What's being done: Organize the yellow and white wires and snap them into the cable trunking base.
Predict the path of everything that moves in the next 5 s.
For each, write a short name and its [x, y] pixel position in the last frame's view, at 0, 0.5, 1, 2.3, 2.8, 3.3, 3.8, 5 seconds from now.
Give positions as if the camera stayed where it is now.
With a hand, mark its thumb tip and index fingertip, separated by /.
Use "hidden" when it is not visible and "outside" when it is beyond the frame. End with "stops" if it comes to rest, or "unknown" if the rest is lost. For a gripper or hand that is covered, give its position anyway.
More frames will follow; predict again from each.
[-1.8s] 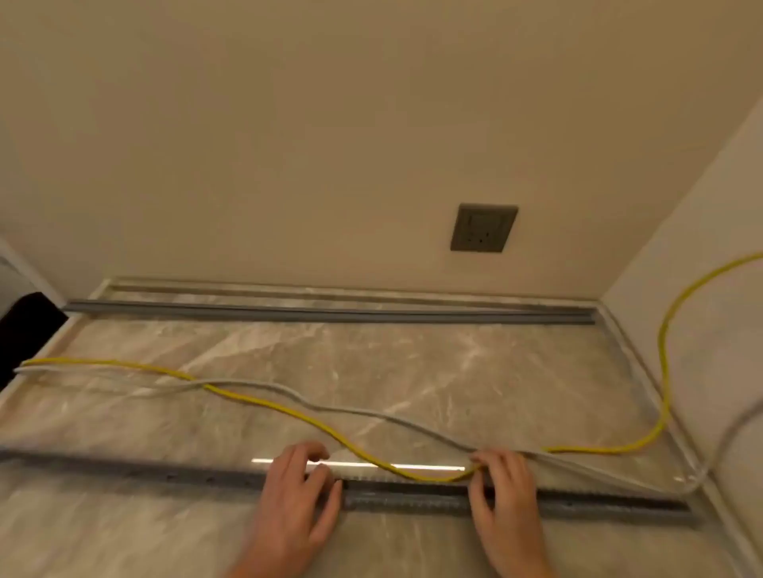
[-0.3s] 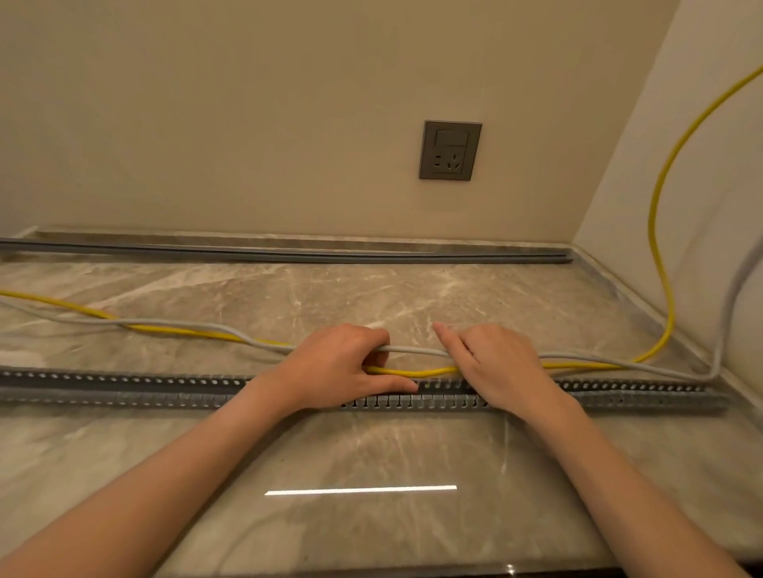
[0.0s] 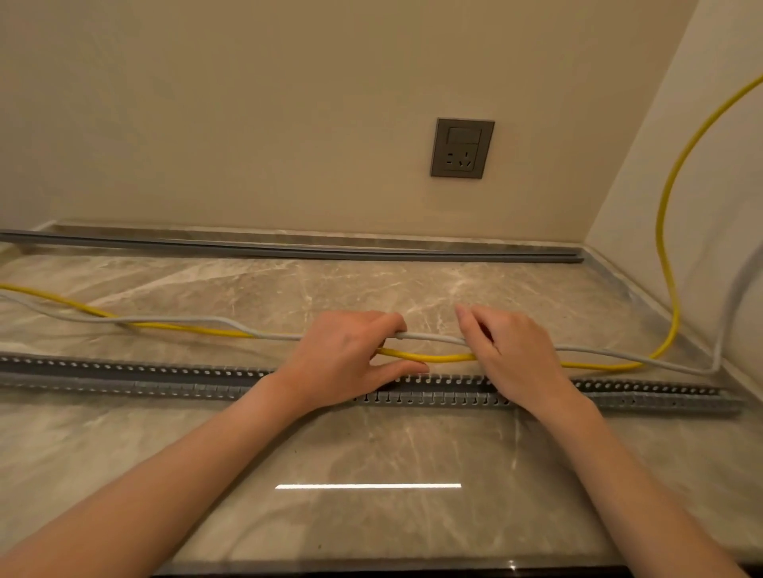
yellow wire: [423, 358] [429, 387] [425, 390] [374, 375] [317, 335] [326, 335] [331, 334] [332, 333]
white wire: [423, 337] [428, 374] [432, 384] [364, 381] [311, 339] [339, 337] stops
gray slotted trunking base: [387, 390] [387, 390] [387, 390] [387, 390] [283, 343] [297, 340] [307, 339] [299, 337]
left hand: [427, 368]/[403, 338] [416, 385]/[411, 375] [420, 389]/[414, 388] [515, 389]/[513, 362] [434, 340]/[434, 319] [509, 341]/[504, 317] [508, 336]/[508, 316] [495, 316]/[500, 314]
right hand: [457, 308]/[470, 347] [448, 344]/[480, 362] [450, 349]/[455, 355] [575, 355]/[582, 364] [545, 335]/[546, 320] [564, 335]/[564, 312] [577, 338]/[570, 323] [573, 322]/[562, 309]

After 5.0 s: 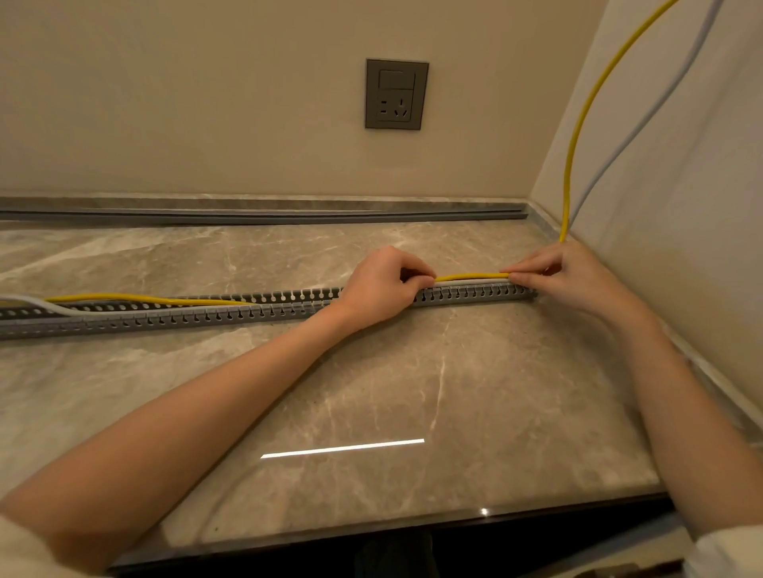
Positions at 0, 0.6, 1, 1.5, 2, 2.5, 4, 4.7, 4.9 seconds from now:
yellow wire: [250, 304] [255, 305] [259, 304] [117, 300] [179, 304] [80, 297] outside [157, 298] [144, 299]
white wire: [262, 307] [265, 309] [264, 308] [98, 317] [162, 313] [50, 308] [9, 311] outside outside
left hand: [429, 277]/[436, 274] [429, 283]/[440, 286] [433, 291]/[438, 267] [296, 314]/[301, 266] [71, 339]/[84, 301] outside outside outside outside
right hand: [509, 278]/[498, 266] [540, 272]/[511, 265] [535, 267]/[516, 257] [442, 252]/[430, 251] [202, 305]/[212, 279] [76, 327]/[101, 295] [68, 307]/[68, 295] outside outside

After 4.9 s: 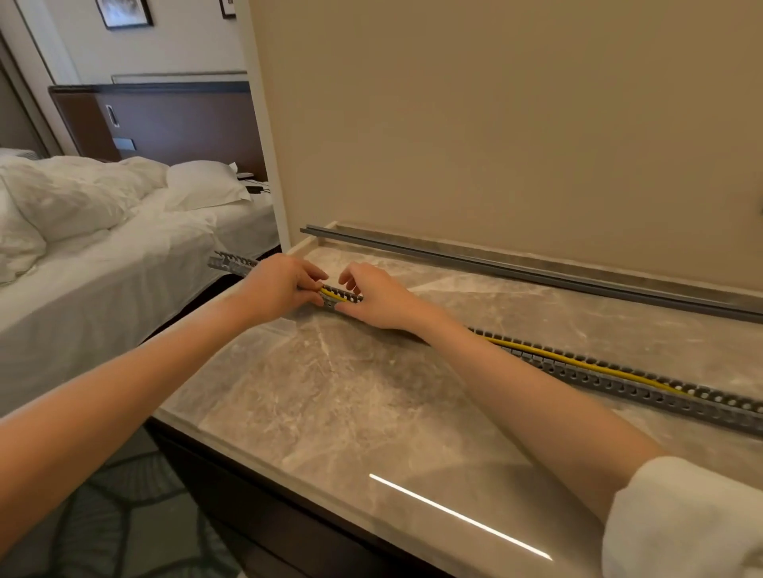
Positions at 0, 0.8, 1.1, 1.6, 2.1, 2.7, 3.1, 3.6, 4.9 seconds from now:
yellow wire: [507, 344] [485, 341] [490, 346] [506, 329] [533, 340] [572, 348] [533, 345] stops
white wire: [334, 297] [303, 284] [304, 281] [293, 259] [287, 272] [301, 262] [298, 263] [298, 267] [312, 274]
gray slotted trunking base: [531, 359] [531, 359] [531, 359] [519, 344] [537, 351] [544, 354] [543, 363] [536, 361] [529, 352]
left hand: [323, 297]/[325, 285] [257, 247]/[278, 255] [281, 247]/[279, 266] [296, 220]/[269, 244] [286, 244]/[266, 272] [269, 221]/[266, 253] [286, 217]/[271, 247] [280, 222]/[270, 257] [260, 244]/[275, 243]
right hand: [335, 304]/[343, 282] [310, 283]/[316, 292] [310, 281]/[324, 294] [319, 264]/[330, 287] [322, 281]/[334, 303] [340, 278]/[351, 301] [344, 287]/[360, 306] [342, 285]/[366, 294] [339, 273]/[351, 287]

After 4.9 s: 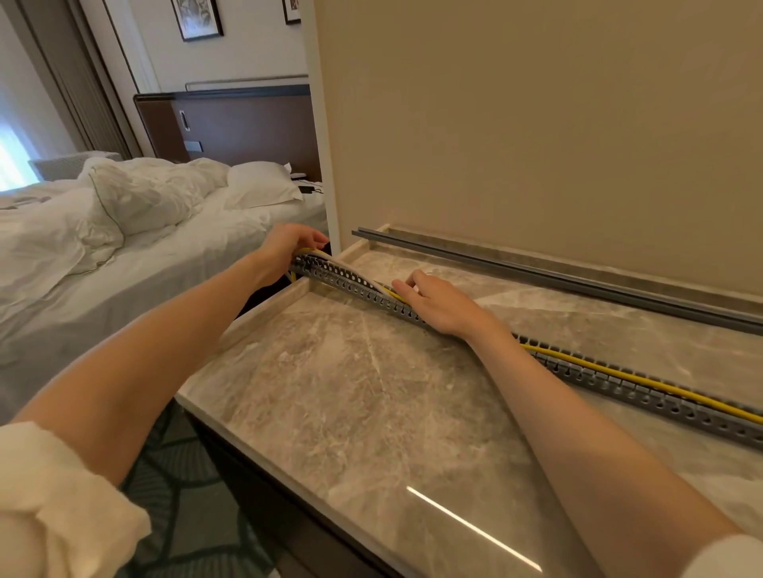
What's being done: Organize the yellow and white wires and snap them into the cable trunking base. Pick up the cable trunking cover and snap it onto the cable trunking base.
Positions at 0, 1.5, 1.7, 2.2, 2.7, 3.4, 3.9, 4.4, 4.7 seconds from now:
yellow wire: [608, 371] [617, 375] [627, 379] [689, 400] [584, 370] stops
white wire: [364, 280] [346, 279] hidden hidden hidden outside stops
gray slotted trunking base: [602, 380] [627, 375] [627, 375] [627, 375] [627, 375] [627, 375] [627, 375] [643, 389] [647, 392]
long gray trunking cover: [572, 285] [572, 285] [572, 285] [572, 285] [572, 285] [572, 285] [587, 293] [572, 280] [568, 276]
left hand: [313, 247]/[328, 247] [321, 252]/[327, 256] [309, 266]/[319, 262] [323, 288]/[328, 275] [401, 283]/[404, 271] [731, 341]/[724, 308] [747, 334]/[734, 315] [717, 316]/[729, 299] [704, 309]/[719, 313]
right hand: [394, 282]/[405, 297] [383, 298]/[367, 276] [385, 301]/[391, 257] [445, 335]/[449, 287] [591, 374]/[605, 314] outside outside outside outside

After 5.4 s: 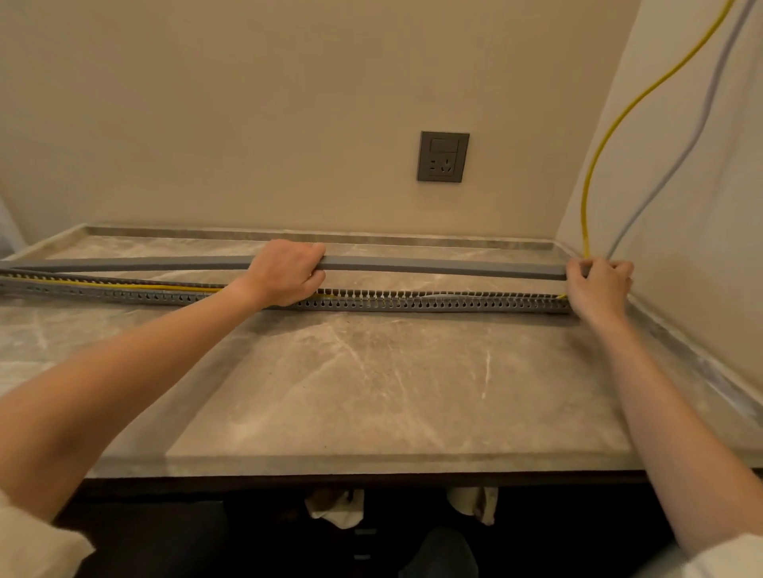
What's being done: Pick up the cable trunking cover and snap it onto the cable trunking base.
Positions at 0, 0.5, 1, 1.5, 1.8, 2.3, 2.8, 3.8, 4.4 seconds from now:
yellow wire: [215, 290] [215, 290] [215, 290] hidden hidden hidden [284, 276] [326, 278] [327, 277]
white wire: [399, 297] [399, 297] [399, 297] [399, 297] [399, 297] [673, 204] [691, 191] [702, 181] [687, 192]
gray slotted trunking base: [316, 299] [316, 299] [316, 299] [316, 299] [344, 303] [359, 288] [366, 286] [384, 284] [390, 283]
long gray trunking cover: [304, 262] [298, 267] [307, 275] [285, 289] [294, 294] [307, 279] [312, 276] [324, 269] [327, 271]
left hand: [319, 265]/[306, 267] [310, 275]/[294, 277] [322, 285]/[295, 281] [499, 306]/[484, 283] [535, 307]/[519, 290] [535, 285]/[520, 276] [537, 271]/[519, 274] [545, 255]/[523, 265] [552, 257]/[530, 270]
right hand: [575, 260]/[577, 268] [565, 270]/[594, 267] [566, 277]/[600, 278] [566, 276]/[564, 282] [566, 282]/[569, 291] [579, 274]/[573, 284] [588, 266]/[582, 270] [594, 267]/[593, 271] [622, 264]/[588, 261]

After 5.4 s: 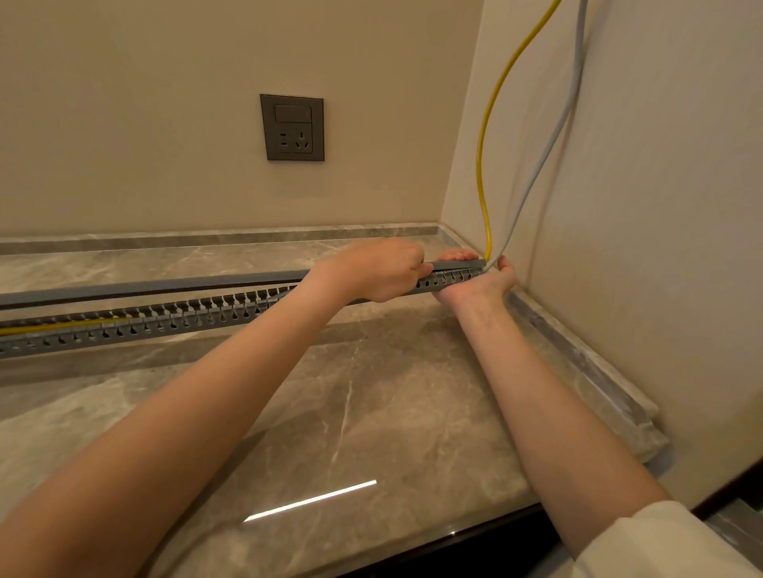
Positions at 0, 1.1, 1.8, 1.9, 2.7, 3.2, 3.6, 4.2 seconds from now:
yellow wire: [66, 324] [43, 327] [22, 343] [15, 341] outside outside outside [99, 332]
white wire: [540, 167] [539, 169] [540, 177] [540, 179] [536, 178] [544, 168] [551, 192] hidden
gray slotted trunking base: [185, 318] [189, 316] [189, 328] [185, 326] [164, 324] [129, 322] [136, 339] [113, 343]
long gray trunking cover: [185, 285] [189, 285] [189, 302] [185, 300] [165, 297] [130, 299] [136, 311] [105, 317]
left hand: [427, 258]/[401, 276] [437, 264]/[427, 270] [429, 295]/[416, 279] [429, 294]/[414, 280] [341, 301]/[329, 287] [304, 301]/[296, 284] [329, 326]/[321, 295] [41, 366]/[28, 320]
right hand: [497, 252]/[474, 259] [506, 256]/[484, 262] [509, 264]/[488, 272] [508, 265]/[487, 274] [492, 260]/[478, 268] [451, 266]/[462, 271] [400, 274]/[414, 257] [144, 287]/[157, 266]

